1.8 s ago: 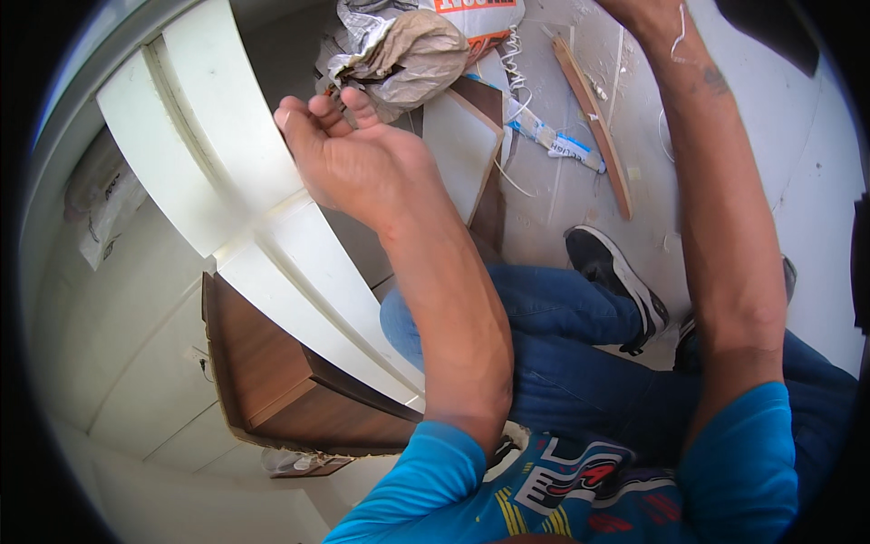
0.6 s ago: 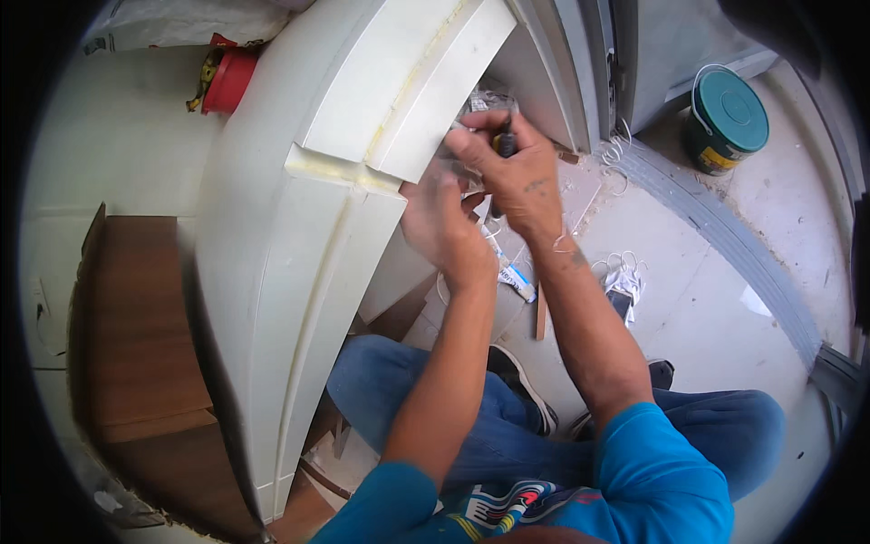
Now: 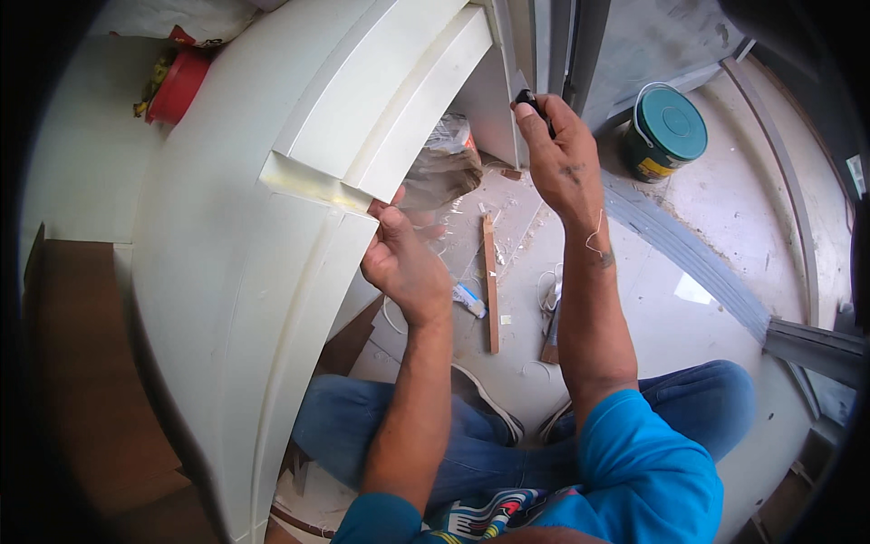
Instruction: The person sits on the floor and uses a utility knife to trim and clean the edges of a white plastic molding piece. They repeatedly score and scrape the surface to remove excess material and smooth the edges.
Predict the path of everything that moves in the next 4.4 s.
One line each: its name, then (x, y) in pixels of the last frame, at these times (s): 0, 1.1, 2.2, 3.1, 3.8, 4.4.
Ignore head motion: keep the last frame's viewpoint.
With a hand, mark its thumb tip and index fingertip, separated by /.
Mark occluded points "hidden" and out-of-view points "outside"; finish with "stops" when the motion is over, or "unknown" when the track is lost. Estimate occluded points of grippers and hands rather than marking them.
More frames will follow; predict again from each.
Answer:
black and gray utility knife: (536, 112) (518, 65) (505, 93) (458, 145) (420, 199) (517, 91)
left hand: (386, 205)/(385, 187) (374, 201)/(390, 172) (372, 201)/(390, 170) (380, 194)/(405, 167) (376, 194)/(405, 170) (380, 193)/(394, 168)
right hand: (521, 109)/(521, 113) (518, 76)/(524, 76) (501, 99)/(511, 107) (462, 164)/(472, 164) (434, 222)/(435, 210) (520, 108)/(522, 100)

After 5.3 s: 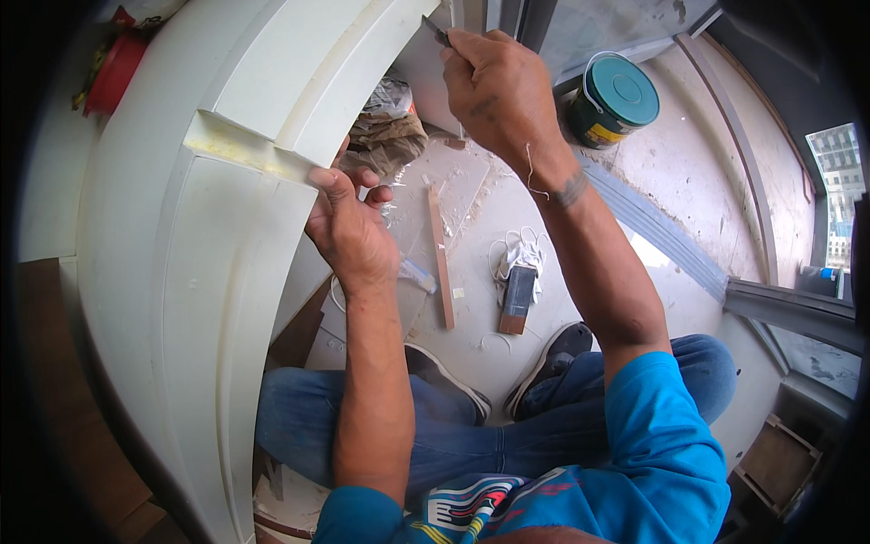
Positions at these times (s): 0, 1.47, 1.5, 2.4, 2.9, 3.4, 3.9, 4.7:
black and gray utility knife: (443, 38) (369, 151) (369, 151) (535, 58) (586, 61) (505, 39) (481, 31) (439, 22)
left hand: (314, 166)/(324, 136) (312, 171)/(341, 143) (310, 171)/(339, 143) (343, 114)/(349, 123) (381, 36)/(385, 50) (367, 70)/(355, 74) (301, 172)/(270, 154) (273, 175)/(262, 152)
right hand: (451, 54)/(450, 52) (382, 180)/(387, 165) (381, 183)/(384, 166) (511, 60)/(507, 62) (577, 60)/(565, 64) (508, 56)/(499, 47) (441, 42)/(436, 51) (446, 40)/(453, 33)

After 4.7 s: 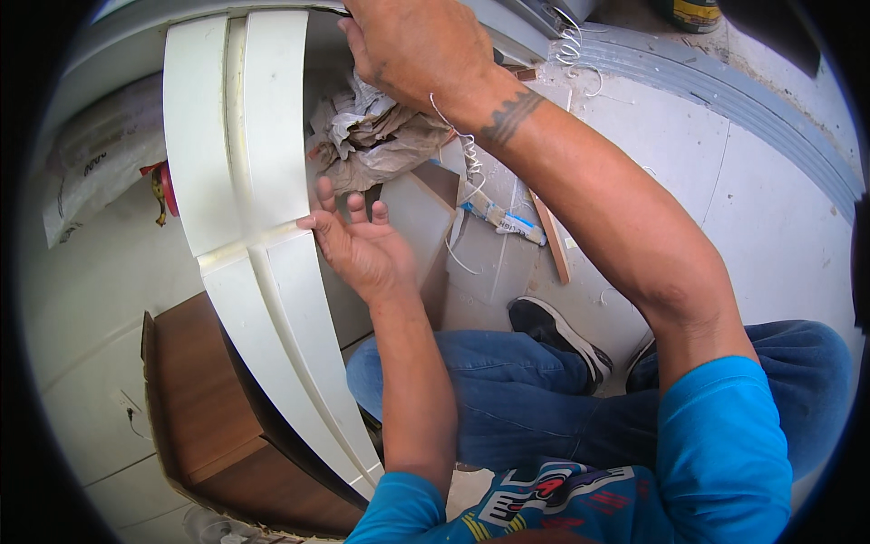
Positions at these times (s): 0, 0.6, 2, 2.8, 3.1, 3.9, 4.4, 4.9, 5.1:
black and gray utility knife: (340, 12) (336, 21) (326, 137) (322, 206) (375, 201) (433, 99) (400, 264) (373, 276) (361, 282)
left hand: (293, 219)/(305, 184) (296, 217)/(303, 178) (297, 213)/(311, 162) (311, 197)/(307, 163) (316, 211)/(343, 163) (370, 184)/(371, 175) (342, 202)/(354, 169) (347, 226)/(354, 190) (357, 219)/(364, 174)
right hand: (363, 20)/(367, 6) (350, 26)/(353, 16) (342, 151)/(348, 135) (338, 226)/(345, 202) (379, 213)/(377, 188) (426, 110)/(444, 101) (326, 223)/(358, 201) (314, 237)/(342, 219) (314, 238)/(339, 233)

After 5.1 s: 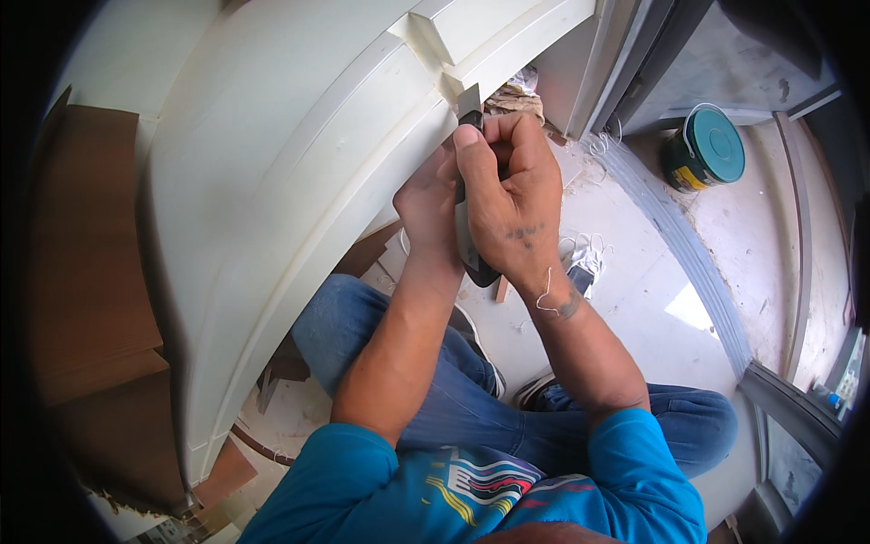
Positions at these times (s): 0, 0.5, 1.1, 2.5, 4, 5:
black and gray utility knife: (468, 201) (460, 197) (460, 203) (457, 205) (462, 210) (609, 127)
left hand: (439, 147)/(451, 117) (380, 128)/(454, 90) (380, 130)/(443, 104) (390, 135)/(450, 105) (388, 131)/(431, 107) (555, 92)/(562, 93)
right hand: (464, 133)/(475, 147) (459, 127)/(467, 145) (461, 128)/(468, 149) (454, 138)/(466, 152) (459, 137)/(470, 156) (602, 129)/(611, 117)

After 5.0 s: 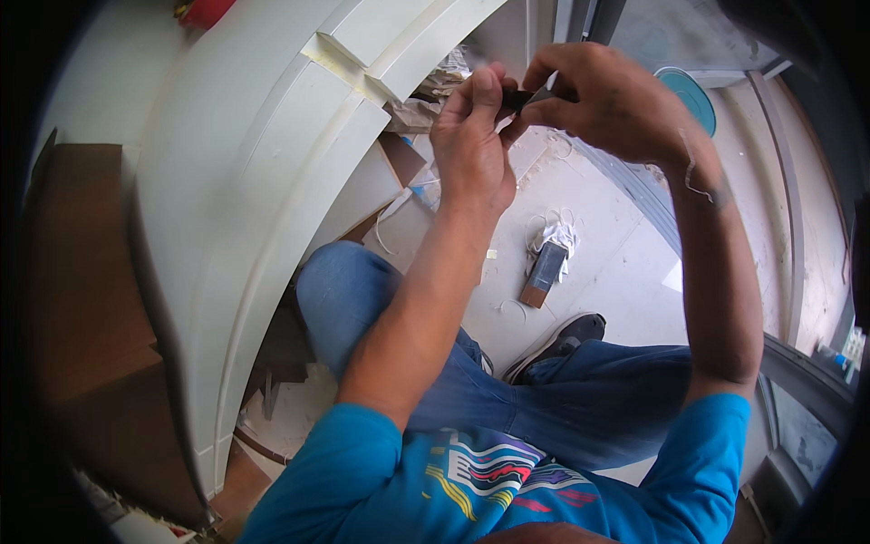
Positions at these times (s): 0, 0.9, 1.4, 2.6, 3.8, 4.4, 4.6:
black and gray utility knife: (541, 98) (546, 107) (487, 169) (479, 168) stops
left hand: (479, 73)/(493, 72) (428, 88)/(456, 75) (398, 109)/(424, 91) (406, 120)/(417, 88) (405, 132)/(411, 94) stops
right hand: (532, 101)/(543, 87) (484, 131)/(462, 88) (455, 122)/(404, 102) (450, 127)/(418, 114) (443, 121)/(413, 109) (442, 114)/(407, 101) (436, 113)/(405, 99)

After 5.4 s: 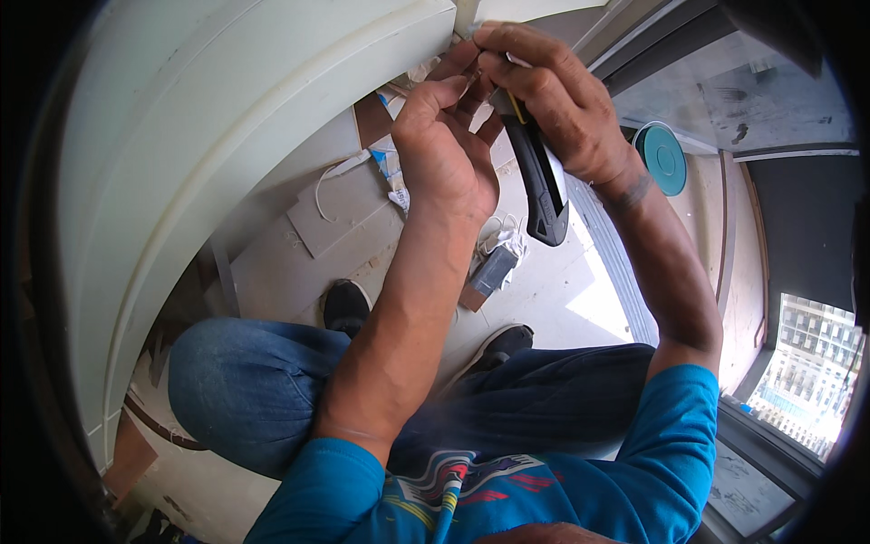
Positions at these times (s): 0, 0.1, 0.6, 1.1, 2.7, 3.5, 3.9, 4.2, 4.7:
black and gray utility knife: (536, 160) (540, 150) (541, 146) (525, 159) (548, 143) (529, 154) (548, 145) (542, 144) (526, 156)
left hand: (446, 80)/(466, 46) (449, 79)/(467, 47) (452, 78)/(469, 46) (444, 77)/(468, 44) (439, 83)/(466, 49) (432, 75)/(462, 50) (433, 74)/(460, 49) (432, 75)/(459, 47) (426, 72)/(459, 45)
right hand: (494, 97)/(488, 67) (498, 81)/(493, 51) (496, 67)/(508, 47) (492, 103)/(484, 78) (503, 76)/(508, 51) (492, 110)/(486, 84) (487, 84)/(500, 49) (497, 84)/(491, 52) (493, 104)/(484, 82)

